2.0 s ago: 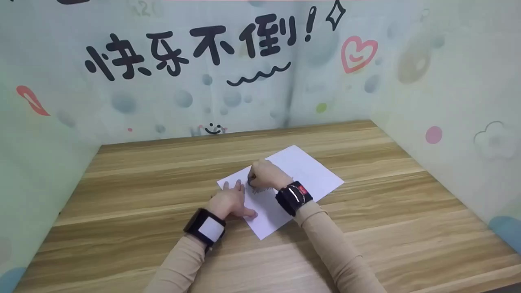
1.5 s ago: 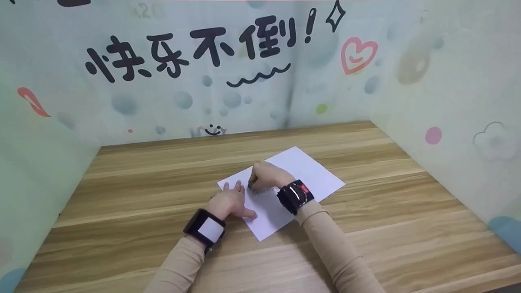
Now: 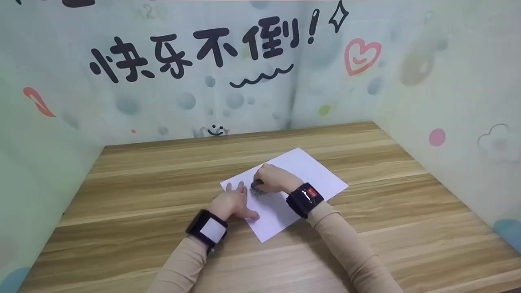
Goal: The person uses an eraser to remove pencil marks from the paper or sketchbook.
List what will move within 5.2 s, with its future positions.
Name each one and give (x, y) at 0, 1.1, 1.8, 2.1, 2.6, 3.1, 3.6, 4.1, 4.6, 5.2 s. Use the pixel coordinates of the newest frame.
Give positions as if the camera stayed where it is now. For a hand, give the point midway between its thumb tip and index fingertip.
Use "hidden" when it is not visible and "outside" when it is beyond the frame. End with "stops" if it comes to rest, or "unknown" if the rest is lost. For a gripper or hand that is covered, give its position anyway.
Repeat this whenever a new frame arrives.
small dark eraser: (256, 185) (257, 190) (256, 191) (255, 190) (256, 191) (255, 180) (252, 184) (262, 174) (257, 179) (256, 180)
right hand: (256, 183) (258, 187) (257, 188) (259, 188) (259, 189) (256, 184) (254, 183) (263, 172) (259, 173) (259, 175)

